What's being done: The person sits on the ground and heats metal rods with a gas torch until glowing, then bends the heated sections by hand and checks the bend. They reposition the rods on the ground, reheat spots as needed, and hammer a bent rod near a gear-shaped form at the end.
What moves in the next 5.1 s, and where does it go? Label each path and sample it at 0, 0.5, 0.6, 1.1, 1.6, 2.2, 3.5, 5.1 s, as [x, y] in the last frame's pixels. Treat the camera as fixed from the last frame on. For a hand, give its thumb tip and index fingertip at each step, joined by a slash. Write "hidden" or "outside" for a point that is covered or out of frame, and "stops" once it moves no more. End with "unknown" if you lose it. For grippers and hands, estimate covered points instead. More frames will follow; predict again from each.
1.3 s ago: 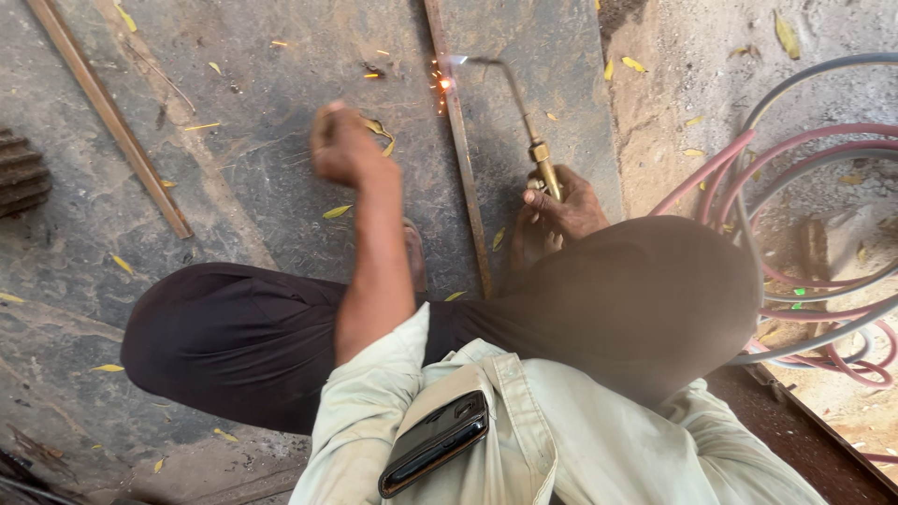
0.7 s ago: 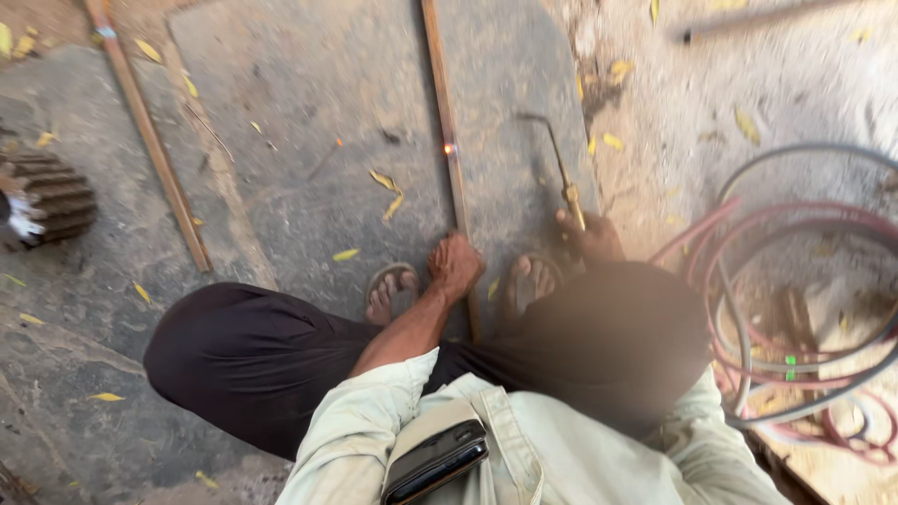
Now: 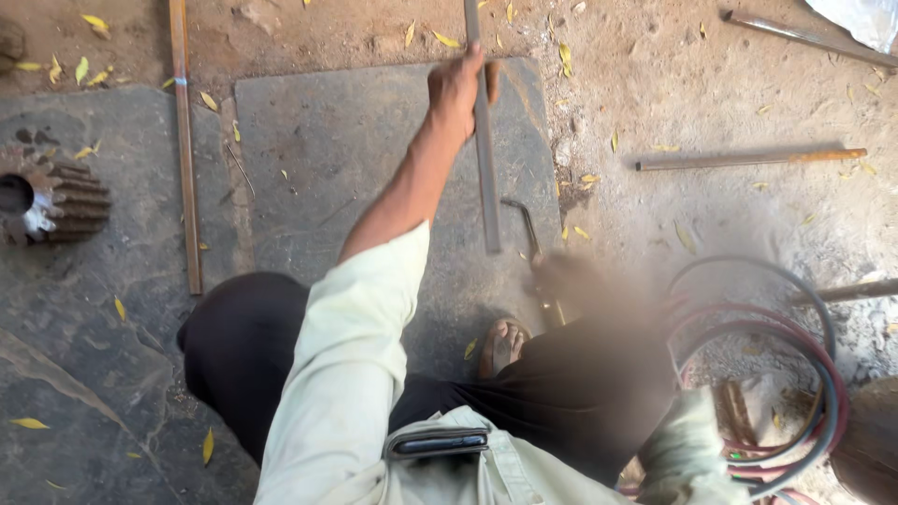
square metal rod: [480, 105] [493, 101] [491, 102] [477, 42] [495, 58] [445, 106] [192, 245] outside
left hand: [481, 38]/[491, 57] [491, 66]/[503, 71] [497, 82]/[506, 96] [499, 110]/[506, 116] [503, 52]/[503, 72] [463, 50]/[479, 63] [124, 358]/[119, 349] [39, 422]/[10, 432]
right hand: [550, 251]/[523, 239] [508, 192]/[479, 171] [513, 196]/[486, 186] [508, 174]/[489, 202] [512, 109]/[481, 131] [439, 160]/[432, 140] [316, 222]/[324, 221] unknown

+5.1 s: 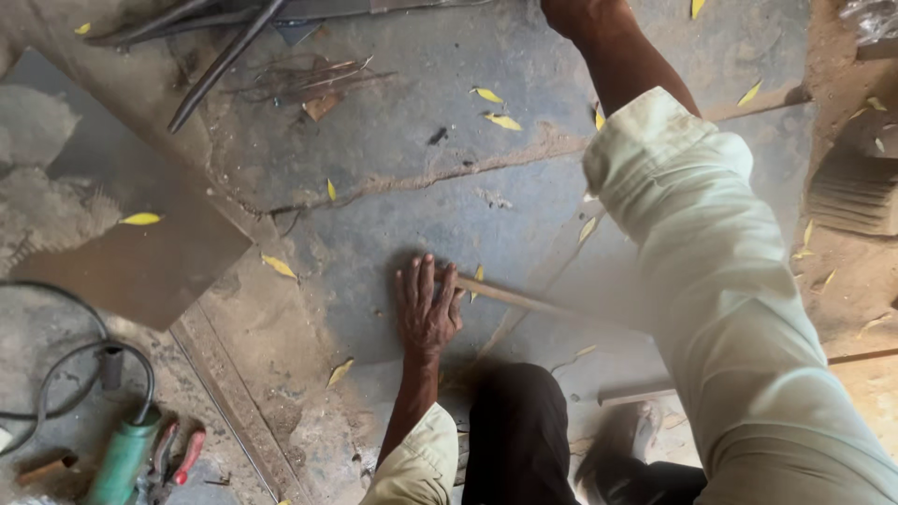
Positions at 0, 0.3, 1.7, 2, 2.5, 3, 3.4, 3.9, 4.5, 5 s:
square metal rod: [575, 314] [622, 338] [666, 402] [682, 392] [666, 403] [663, 401] [668, 397] [657, 387] [665, 391] [662, 396]
hammer: hidden [621, 103] outside outside [744, 481] [732, 472] [761, 476] [741, 467] [727, 464] [723, 480]
left hand: [460, 289]/[450, 266] [461, 304]/[450, 281] [557, 411]/[575, 398] [596, 412]/[603, 394] [581, 424]/[601, 402] [577, 420]/[600, 398] [583, 427]/[587, 401] [575, 413]/[569, 392] [583, 426]/[582, 393] [581, 425]/[589, 399]

